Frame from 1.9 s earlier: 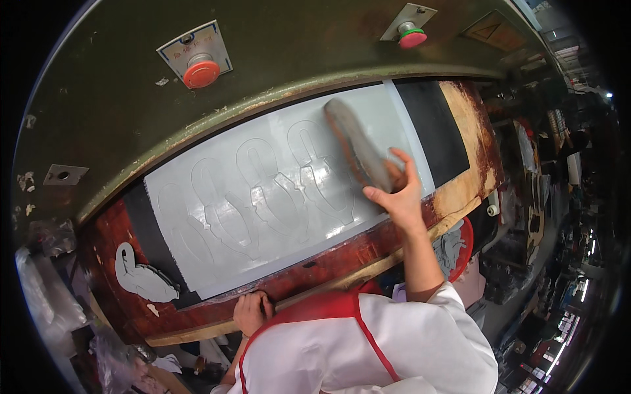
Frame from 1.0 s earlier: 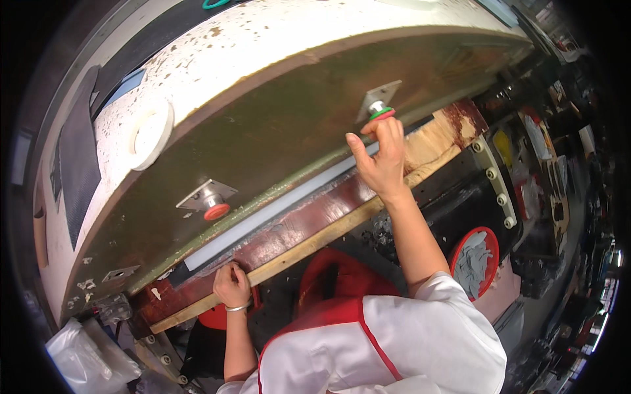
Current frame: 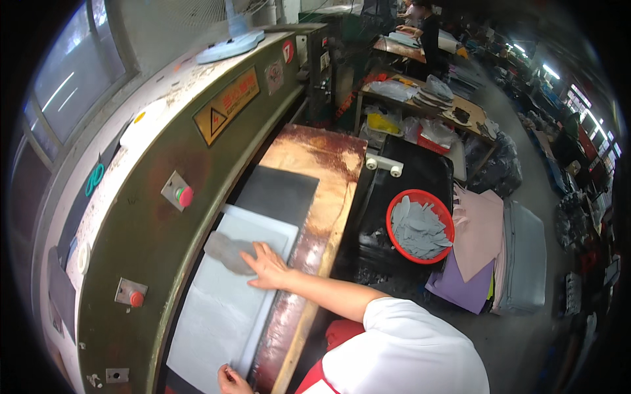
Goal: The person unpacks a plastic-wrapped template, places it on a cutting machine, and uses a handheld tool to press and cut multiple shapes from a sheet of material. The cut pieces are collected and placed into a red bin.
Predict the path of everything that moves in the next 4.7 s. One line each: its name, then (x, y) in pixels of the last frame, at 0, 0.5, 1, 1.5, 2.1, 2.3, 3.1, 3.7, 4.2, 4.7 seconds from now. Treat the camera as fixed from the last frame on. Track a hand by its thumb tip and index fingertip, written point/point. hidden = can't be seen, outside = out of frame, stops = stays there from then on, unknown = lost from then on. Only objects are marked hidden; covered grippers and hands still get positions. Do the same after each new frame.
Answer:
sole-shaped cutting die: (232, 252) (287, 217) (332, 205) stops
large gray material sheet: (217, 315) (251, 281) (269, 292) (264, 298) (264, 302) (261, 304) (260, 320) (252, 331) (252, 337) (242, 330)
red-brown wooden sliding table: (291, 295) (344, 342) stops
left hand: (230, 369)/(224, 368) (263, 345)/(242, 333) (296, 338)/(273, 325) (312, 276)/(314, 255) (312, 308)/(304, 293) (247, 310)/(244, 309) (207, 357)/(209, 350) (278, 370)/(269, 364) outside outside/(277, 389)
right hand: (252, 279)/(243, 252) (297, 245)/(301, 226) (359, 253)/(362, 237) (337, 254)/(323, 264) (326, 286)/(316, 294) (326, 285)/(317, 294) (323, 319)/(314, 322) (315, 352)/(303, 353) (314, 386)/(300, 376) (311, 375)/(293, 370)

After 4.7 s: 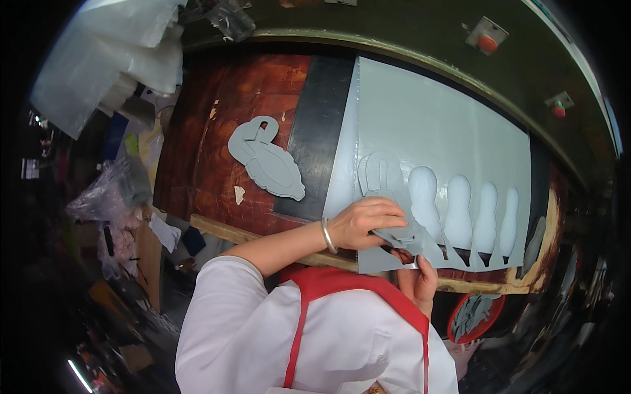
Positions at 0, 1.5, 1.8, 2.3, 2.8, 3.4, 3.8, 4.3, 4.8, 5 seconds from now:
stack of gray cut pieces: (266, 160) (272, 154) (279, 145) (333, 130) (413, 183) (426, 198) (467, 193) (494, 290) (479, 355) (464, 374)
bunch of gray oval offcuts: hidden hidden hidden hidden hidden hidden hidden hidden (496, 316) (473, 328)
left hand: (381, 240)/(402, 225) (274, 189)/(282, 168) (283, 181)/(286, 146) (308, 112)/(315, 86) (409, 225)/(400, 143) (420, 220)/(420, 164) (463, 201)/(456, 164) (502, 263)/(517, 242) (511, 310)/(504, 311) (492, 318)/(480, 320)
right hand: (417, 257)/(412, 233) (405, 259)/(397, 250) (389, 246)/(381, 242) (371, 181)/(411, 130) (396, 207)/(443, 170) (424, 217)/(452, 183) (472, 209)/(475, 195) (516, 305)/(500, 279) (478, 369)/(479, 355) (457, 392)/(460, 377)

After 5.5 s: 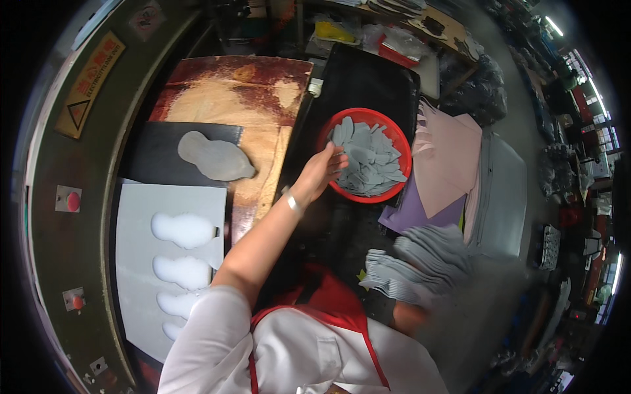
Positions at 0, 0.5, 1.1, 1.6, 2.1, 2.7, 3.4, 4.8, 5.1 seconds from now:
large gray material sheet: (168, 256) (168, 256) (168, 256) (168, 256) (168, 256) (168, 256) hidden (185, 272) (190, 256)
stack of gray cut pieces: (419, 264) (159, 290) outside outside outside outside outside hidden hidden
left hand: (329, 144)/(339, 149) (163, 323)/(132, 283) outside outside outside outside outside (231, 373)/(214, 372) (213, 364)/(198, 360)
right hand: (400, 327)/(403, 279) (193, 315)/(183, 254) outside outside outside outside outside (265, 296)/(262, 284) (255, 232)/(259, 219)

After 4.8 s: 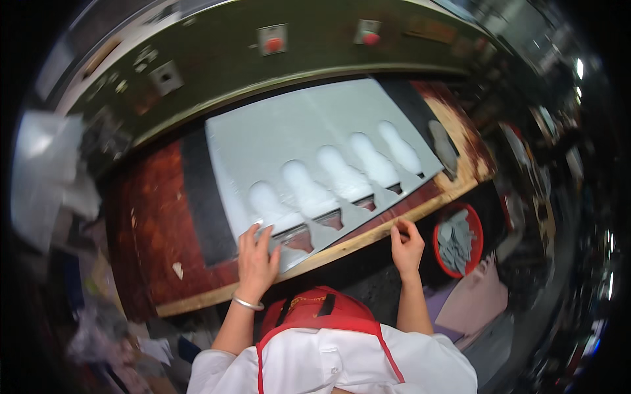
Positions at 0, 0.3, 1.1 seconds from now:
large gray material sheet: (315, 163) (323, 158) (356, 166)
left hand: (277, 248)/(271, 228) (249, 229)/(240, 210) (217, 204)/(215, 207)
right hand: (392, 228)/(398, 220) (417, 195)/(420, 194) (430, 218)/(426, 229)

